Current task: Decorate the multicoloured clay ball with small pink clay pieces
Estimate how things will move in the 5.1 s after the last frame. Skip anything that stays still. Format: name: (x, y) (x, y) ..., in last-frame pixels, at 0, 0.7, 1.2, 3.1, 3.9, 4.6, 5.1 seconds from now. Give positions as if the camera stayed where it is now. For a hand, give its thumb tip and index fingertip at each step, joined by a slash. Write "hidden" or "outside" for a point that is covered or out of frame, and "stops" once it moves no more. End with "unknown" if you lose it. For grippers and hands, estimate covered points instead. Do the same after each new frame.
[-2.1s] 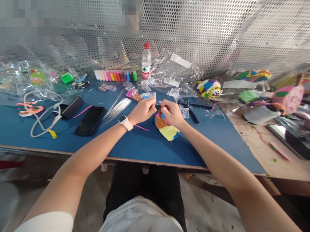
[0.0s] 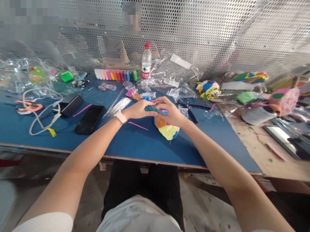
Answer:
multicoloured flattened clay ball: (167, 126) (167, 126) (167, 126) (168, 124) (167, 127) (163, 118) (157, 103)
bag of teal clay: (152, 108) (149, 105) (150, 107) (135, 104) stops
small teal clay piece: hidden hidden hidden hidden (173, 104) (179, 100) (183, 97)
left hand: (159, 115)/(157, 111) (155, 110)/(153, 103) (157, 113)/(154, 105) (164, 116)/(163, 108) (170, 111)/(162, 118) (162, 100)/(161, 110) unknown
right hand: (154, 115)/(154, 113) (157, 105)/(158, 103) (155, 109)/(154, 106) unknown

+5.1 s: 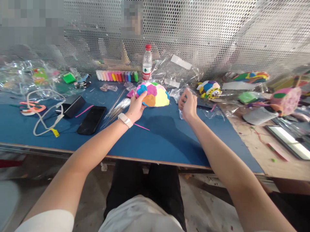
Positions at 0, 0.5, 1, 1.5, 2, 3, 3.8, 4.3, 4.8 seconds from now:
multicoloured flattened clay ball: (159, 103) (153, 89) (164, 103) (159, 108) (157, 104) (157, 104) (159, 106) stops
small teal clay piece: (185, 98) (173, 101) (184, 96) (176, 99) (174, 95) (169, 95) (170, 96) stops
right hand: (188, 83)/(186, 100) (167, 97)/(167, 101) (173, 91)/(177, 99) (176, 90)/(175, 93) (175, 90)/(174, 89) (171, 94)/(169, 95) (170, 94)/(165, 97) (174, 93)/(165, 93) (172, 94)/(164, 93)

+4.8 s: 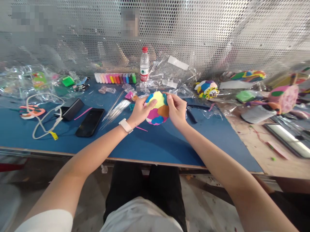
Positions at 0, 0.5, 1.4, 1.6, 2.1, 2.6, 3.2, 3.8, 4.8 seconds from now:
left hand: (159, 100)/(154, 106) (161, 102)/(159, 103) (162, 104)/(153, 110) (164, 106)/(155, 110) (163, 105)/(156, 109) (164, 106)/(159, 108) (160, 101)/(158, 102) (160, 100)/(157, 104) unknown
right hand: (168, 95)/(161, 94) (167, 99)/(162, 96) (169, 97)/(165, 96) (168, 98)/(163, 95) (167, 100)/(161, 90) (166, 99)/(161, 98) (166, 97)/(161, 94) (164, 97)/(159, 97) (161, 100)/(161, 106)

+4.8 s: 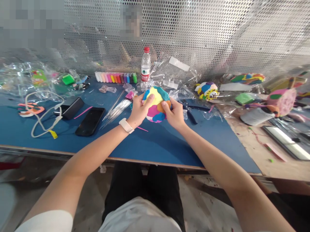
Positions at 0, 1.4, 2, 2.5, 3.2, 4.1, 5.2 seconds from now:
right hand: (162, 100)/(162, 107) (157, 110)/(159, 106) (156, 110)/(159, 109) (158, 107)/(159, 104) (158, 107)/(160, 104) (160, 104)/(164, 104) (158, 107)/(160, 105)

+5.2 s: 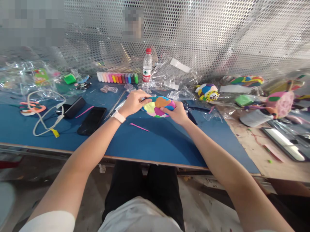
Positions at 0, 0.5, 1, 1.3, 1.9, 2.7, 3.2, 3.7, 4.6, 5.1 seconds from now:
multicoloured flattened clay ball: (159, 107) (162, 119) (166, 126) (165, 127) (165, 127) (165, 127) (160, 126) (162, 122) (195, 122) (194, 122)
pink sculpting stick: (139, 127) (139, 127) (139, 127) (139, 127) (139, 127) (139, 127) (139, 127) (142, 121) (150, 126) (161, 118)
left hand: (154, 100)/(153, 98) (159, 120)/(159, 116) (171, 125)/(169, 119) (173, 123)/(170, 116) (175, 124)/(172, 116) (176, 120)/(173, 117) (149, 105)/(145, 110) (148, 119)/(150, 123) (150, 124)/(150, 125) (160, 114)/(158, 116)
right hand: (159, 108)/(161, 105) (173, 121)/(162, 111) (165, 101)/(162, 106) (163, 101)/(161, 105) (173, 96)/(165, 101) (165, 103)/(157, 107) (153, 116)/(157, 117) (159, 106)/(166, 114) (184, 94)/(172, 110) (183, 94)/(180, 109)

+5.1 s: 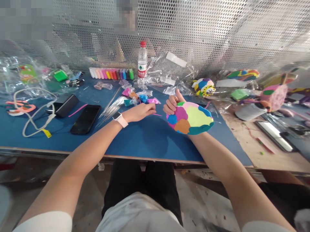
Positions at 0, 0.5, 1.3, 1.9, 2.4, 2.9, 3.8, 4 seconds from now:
multicoloured flattened clay ball: (190, 118) (172, 118) (163, 106) (152, 92) stops
pink sculpting stick: (155, 115) (152, 95) (138, 89) (124, 85) stops
left hand: (156, 111)/(154, 113) (157, 103)/(149, 105) (156, 98)/(142, 96) (145, 88)/(133, 90) (149, 90)/(135, 91) stops
right hand: (178, 89)/(176, 105) (192, 88)/(178, 103) (172, 87)/(160, 93) (152, 108)/(155, 100) (152, 112)/(156, 96) (152, 106)/(156, 95) (152, 107)/(155, 95) (152, 109)/(157, 94)

